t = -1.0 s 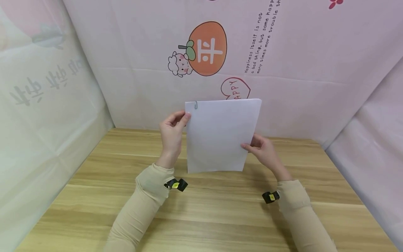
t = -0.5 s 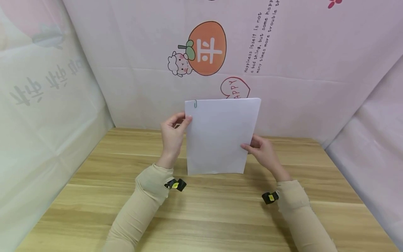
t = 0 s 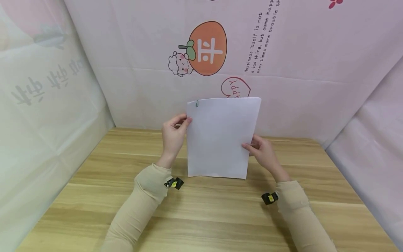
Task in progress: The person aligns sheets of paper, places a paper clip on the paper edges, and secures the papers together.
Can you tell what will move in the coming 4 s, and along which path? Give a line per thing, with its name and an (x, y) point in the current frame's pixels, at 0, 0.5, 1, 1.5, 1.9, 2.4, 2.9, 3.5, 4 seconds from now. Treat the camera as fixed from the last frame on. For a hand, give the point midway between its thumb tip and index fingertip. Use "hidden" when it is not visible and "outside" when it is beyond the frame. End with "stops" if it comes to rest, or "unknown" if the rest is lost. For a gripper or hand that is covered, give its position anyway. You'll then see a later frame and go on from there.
stack of white paper with a paper clip: (220, 140) (222, 142) (221, 145) (221, 149) (220, 151) (221, 155) (219, 159) (219, 164) (219, 164)
left hand: (195, 118) (196, 117) (198, 116) (199, 119) (200, 122) (202, 126) (203, 134) (203, 139) (203, 140)
right hand: (247, 142) (247, 141) (248, 144) (248, 145) (247, 147) (247, 150) (246, 153) (244, 155) (244, 156)

